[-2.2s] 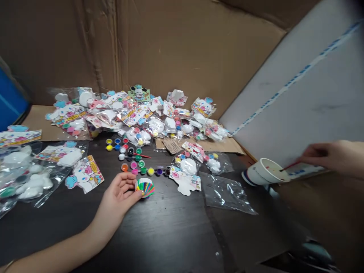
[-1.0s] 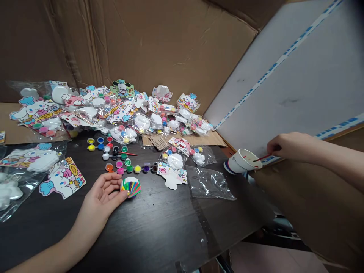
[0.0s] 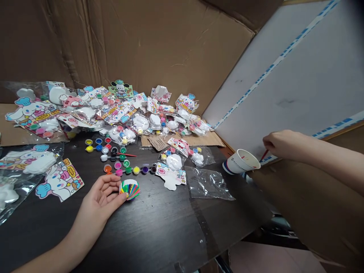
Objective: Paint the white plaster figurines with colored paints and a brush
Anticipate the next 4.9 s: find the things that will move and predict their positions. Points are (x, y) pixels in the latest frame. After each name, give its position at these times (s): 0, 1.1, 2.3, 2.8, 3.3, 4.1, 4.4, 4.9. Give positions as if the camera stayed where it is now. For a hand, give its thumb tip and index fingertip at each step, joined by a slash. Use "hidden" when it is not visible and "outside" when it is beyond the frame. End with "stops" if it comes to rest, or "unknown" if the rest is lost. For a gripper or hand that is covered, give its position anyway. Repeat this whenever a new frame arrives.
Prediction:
striped plaster figurine: (130, 189) (130, 189) (129, 190) (130, 192) (129, 194) (127, 204) (128, 202) (132, 199)
red paintbrush: (264, 155) (268, 152) (249, 153) hidden hidden (152, 154) (130, 147) (111, 139)
left hand: (127, 190)/(117, 180) (126, 190)/(117, 180) (129, 194)/(118, 182) (129, 195)/(119, 183) (129, 197)/(119, 185) (131, 199)/(123, 187) (131, 201)/(125, 190) (131, 209)/(128, 192)
right hand: (271, 147)/(271, 154) (271, 144)/(271, 152) (250, 144)/(261, 151) unknown

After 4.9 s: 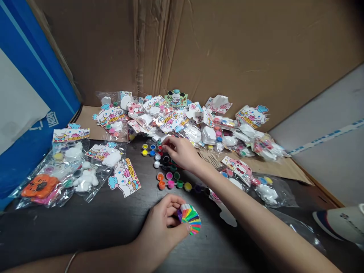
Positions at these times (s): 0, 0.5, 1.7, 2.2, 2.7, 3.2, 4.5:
red paintbrush: (166, 144) (166, 144) (211, 213) (213, 209) (213, 209) (219, 210) (216, 209)
left hand: (190, 229)/(185, 207) (190, 229)/(185, 209) (193, 226)/(189, 211) (192, 225)/(191, 211) (187, 224)/(195, 216) (190, 227)/(194, 214) (191, 228)/(194, 217)
right hand: (165, 146)/(162, 148) (167, 144)/(164, 147) (206, 203)/(208, 215) (207, 201)/(211, 213) (205, 199)/(211, 210) (211, 202)/(215, 211) (204, 203)/(212, 215)

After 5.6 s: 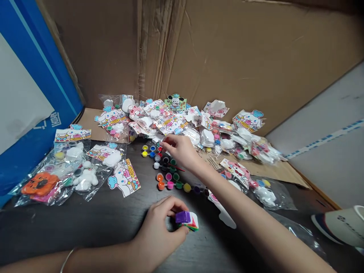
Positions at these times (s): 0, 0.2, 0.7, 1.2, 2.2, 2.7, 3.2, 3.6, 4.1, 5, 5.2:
striped plaster figurine: (188, 221) (187, 220) (188, 221) (193, 222) (197, 228) (199, 229) (200, 230) (201, 230) (203, 231) stops
red paintbrush: (166, 143) (164, 145) (181, 150) (213, 208) (215, 202) (216, 206) (217, 209) (217, 210) (220, 211) (221, 210) (225, 207)
left hand: (182, 228)/(188, 217) (180, 228)/(188, 219) (182, 227)/(187, 217) (192, 229)/(192, 217) (196, 234)/(196, 222) (198, 237)/(197, 224) (200, 239)/(198, 224) (201, 240)/(198, 224) (202, 242)/(198, 224) stops
right hand: (161, 143)/(163, 148) (160, 147)/(161, 152) (178, 144)/(180, 152) (211, 200)/(210, 207) (212, 196)/(211, 202) (214, 200)/(213, 207) (215, 203)/(214, 210) (216, 203)/(215, 211) (218, 205)/(218, 213) (220, 202)/(219, 209) (223, 200)/(221, 208)

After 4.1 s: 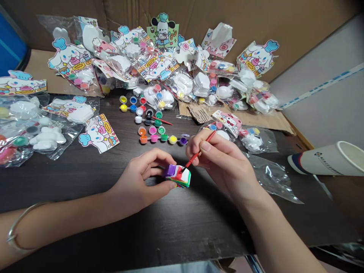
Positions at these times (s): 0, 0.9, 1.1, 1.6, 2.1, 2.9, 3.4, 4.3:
striped plaster figurine: (179, 175) (180, 176) (179, 177) (177, 176) (175, 174) (174, 173) (174, 175) (169, 173)
red paintbrush: (198, 152) (199, 151) (205, 147) (206, 144) (208, 146) (199, 150) (198, 150) (146, 94)
left hand: (177, 184)/(175, 169) (178, 187)/(175, 172) (177, 186)/(175, 170) (176, 184)/(177, 170) (173, 180)/(174, 168) (171, 178)/(176, 169) (171, 180)/(176, 171) (162, 178)/(169, 173)
right hand: (197, 144)/(196, 155) (199, 140)/(197, 152) (203, 138)/(201, 149) (204, 136)/(203, 146) (203, 141)/(203, 152) (186, 145)/(197, 158) (185, 144)/(195, 157) (140, 90)/(145, 97)

